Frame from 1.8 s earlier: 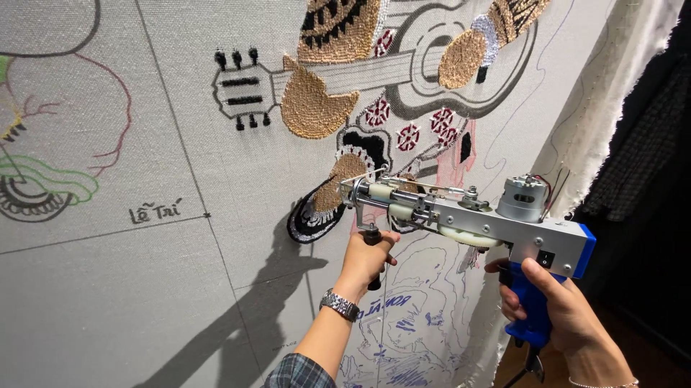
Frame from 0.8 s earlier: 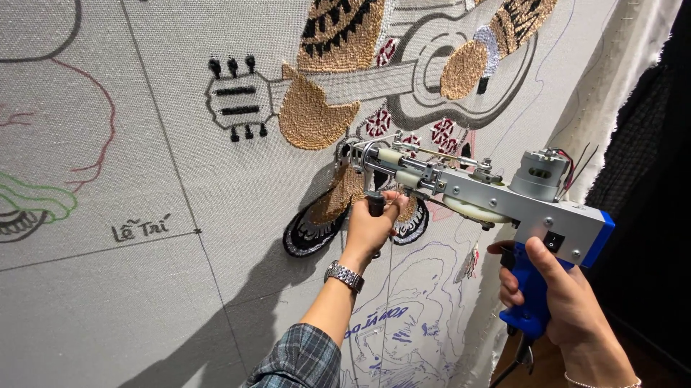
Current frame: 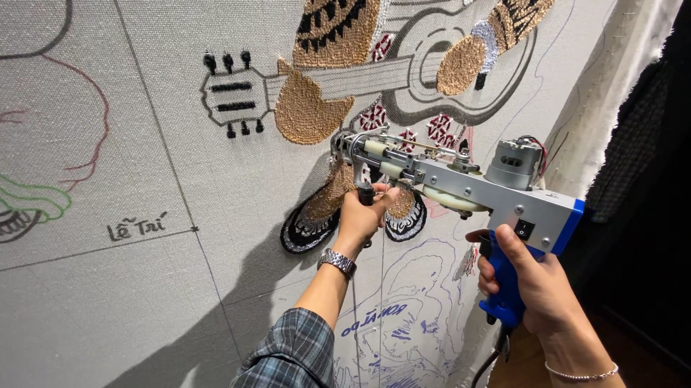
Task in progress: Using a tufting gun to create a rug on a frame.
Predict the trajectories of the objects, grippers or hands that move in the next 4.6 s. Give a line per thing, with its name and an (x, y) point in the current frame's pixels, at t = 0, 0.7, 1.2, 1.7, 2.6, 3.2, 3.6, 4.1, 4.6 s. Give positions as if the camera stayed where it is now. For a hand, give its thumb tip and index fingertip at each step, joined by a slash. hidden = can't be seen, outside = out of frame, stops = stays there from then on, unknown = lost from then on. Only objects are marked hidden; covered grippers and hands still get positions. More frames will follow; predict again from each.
silver and blue tufting gun: (486, 196) (453, 195) (452, 196) (453, 196) (499, 211) (499, 210) (495, 207) (468, 198) (449, 197)
left hand: (396, 191)/(389, 192) (376, 185)/(370, 192) (372, 185)/(363, 185) (372, 184)/(361, 179) (406, 201)/(401, 203) (405, 204)/(393, 210) (405, 205)/(390, 211) (390, 191)/(386, 195) (378, 188)/(369, 194)
right hand: (501, 226)/(479, 244) (450, 229)/(433, 238) (449, 227)/(431, 247) (450, 227)/(431, 249) (521, 255)/(503, 261) (521, 254)/(495, 261) (516, 250)/(483, 256) (471, 234)/(449, 241) (447, 233)/(431, 251)

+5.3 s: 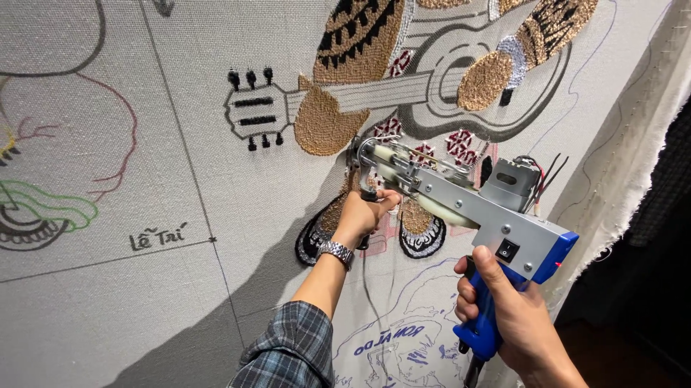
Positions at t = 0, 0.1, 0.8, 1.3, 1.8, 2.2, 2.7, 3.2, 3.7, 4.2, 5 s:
silver and blue tufting gun: (480, 213) (481, 214) (489, 216) (529, 233) (524, 231) (522, 229) (498, 222) (480, 217) (483, 215) (494, 218) (542, 232)
left hand: (399, 198)/(393, 202) (399, 198)/(391, 203) (404, 203)/(397, 200) (426, 218)/(419, 217) (427, 223)/(422, 224) (427, 224)/(422, 227) (415, 212)/(410, 216) (403, 202)/(394, 206) (405, 198)/(397, 200) (408, 204)/(401, 198) (429, 213)/(425, 216)
right hand: (481, 249)/(459, 270) (482, 248)/(458, 268) (497, 257)/(473, 267) (554, 283)/(523, 283) (551, 280)/(527, 282) (548, 277)/(524, 283) (514, 263)/(483, 269) (479, 252)/(460, 270) (480, 249)/(464, 269) (502, 256)/(479, 267) (571, 281)/(514, 277)

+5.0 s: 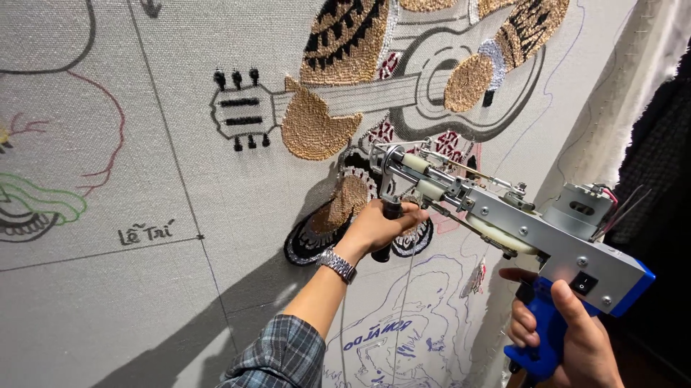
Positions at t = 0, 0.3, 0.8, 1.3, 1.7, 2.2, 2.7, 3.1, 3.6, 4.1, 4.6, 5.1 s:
silver and blue tufting gun: (533, 233) (530, 238) (530, 238) (528, 238) (522, 237) (517, 235) (515, 236) (516, 234) (496, 218) (467, 216) (470, 215) (474, 217)
left hand: (422, 215)/(417, 217) (361, 168)/(350, 163) (351, 154)/(347, 156) (355, 170)/(350, 171) (351, 157)/(343, 153) (384, 205)/(374, 198) (409, 230)/(408, 232) (410, 232)/(407, 236) (405, 216)/(398, 218) (385, 206)/(382, 209) (383, 204)/(382, 200) (383, 205)/(383, 200)
right hand: (562, 282)/(506, 277) (556, 284)/(508, 283) (557, 286)/(508, 283) (552, 286)/(509, 285) (550, 285)/(514, 280) (544, 282)/(514, 278) (541, 281)/(510, 279) (543, 279)/(511, 280) (510, 255)/(483, 263) (466, 253)/(447, 263) (470, 251)/(450, 269) (473, 252)/(453, 272)

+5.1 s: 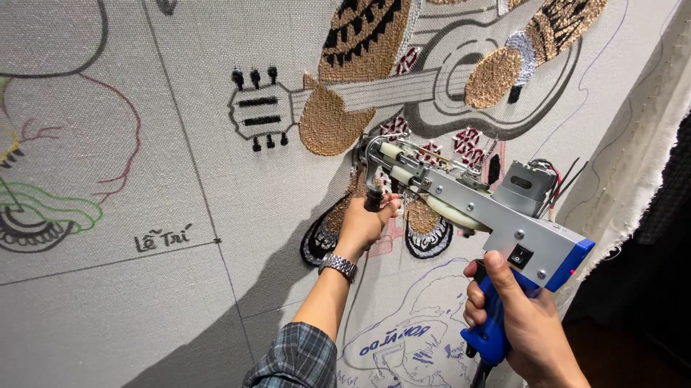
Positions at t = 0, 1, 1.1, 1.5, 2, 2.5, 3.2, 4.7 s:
silver and blue tufting gun: (491, 218) (552, 233) (547, 232) (543, 228) (513, 216) (494, 215) (503, 218) (539, 230)
left hand: (397, 204)/(396, 199) (435, 228)/(436, 227) (435, 227)/(438, 224) (435, 225)/(437, 221) (427, 213)/(427, 211) (414, 203)/(414, 202) (416, 203)/(414, 200) (434, 226)/(432, 220)
right hand: (492, 254)/(469, 274) (586, 285)/(536, 279) (579, 282)/(540, 276) (576, 279)/(536, 275) (529, 259)/(503, 264) (499, 260)/(483, 271) (504, 259)/(489, 275) (569, 279)/(537, 278)

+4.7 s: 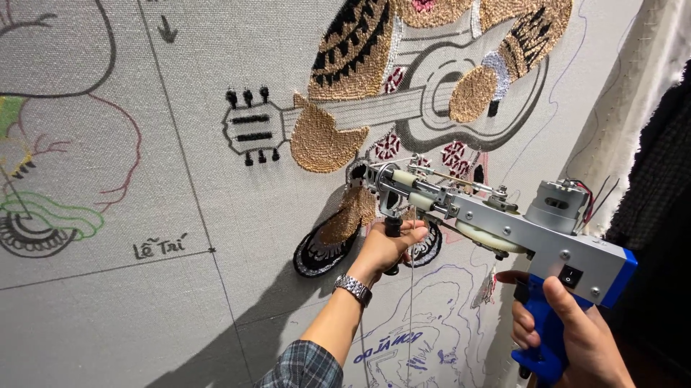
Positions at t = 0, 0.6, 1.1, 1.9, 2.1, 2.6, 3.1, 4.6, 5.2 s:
silver and blue tufting gun: (521, 234) (511, 223) (478, 223) (498, 224) (526, 228) (553, 230) (560, 232) (529, 231) (492, 215)
left hand: (424, 233)/(422, 228) (420, 226)/(420, 221) (406, 212)/(406, 211) (414, 214)/(412, 212) (419, 219)/(426, 219) (429, 223)/(428, 226) (373, 168)/(361, 163) (422, 242)/(416, 235) (409, 217)/(408, 222)
right hand: (550, 278)/(523, 279) (534, 263)/(503, 270) (482, 261)/(468, 271) (507, 260)/(483, 268) (552, 271)/(515, 275) (586, 276)/(527, 276) (592, 281)/(533, 280) (556, 274)/(523, 277) (499, 250)/(478, 262)

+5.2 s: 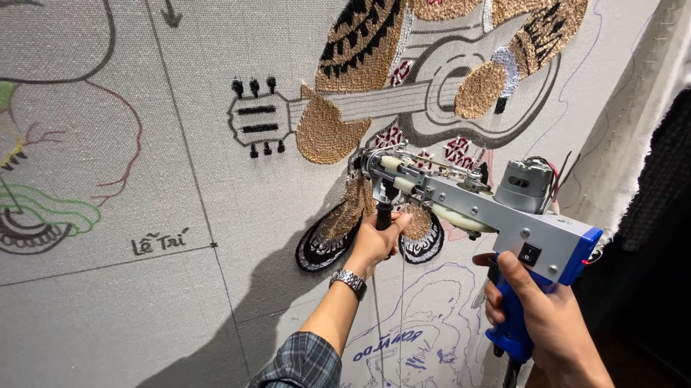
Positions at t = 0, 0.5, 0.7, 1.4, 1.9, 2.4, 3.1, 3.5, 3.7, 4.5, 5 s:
silver and blue tufting gun: (494, 218) (495, 221) (489, 221) (497, 219) (510, 224) (557, 240) (537, 239) (517, 224) (498, 218) (490, 217) (492, 217)
left hand: (409, 217)/(408, 222) (409, 223)/(405, 227) (403, 212)/(404, 226) (402, 207)/(401, 226) (410, 215)/(407, 217) (429, 239)/(433, 240) (426, 238)/(428, 234) (419, 227)/(420, 225) (410, 219)/(411, 216) (402, 211)/(403, 210) (404, 210)/(404, 206)
right hand: (502, 254)/(480, 265) (501, 257)/(479, 269) (493, 258)/(477, 275) (499, 255)/(479, 277) (526, 264)/(494, 277) (588, 289)/(533, 289) (571, 285)/(521, 287) (541, 266)/(508, 276) (514, 256)/(486, 269) (496, 252)/(474, 275) (501, 252)/(475, 275)

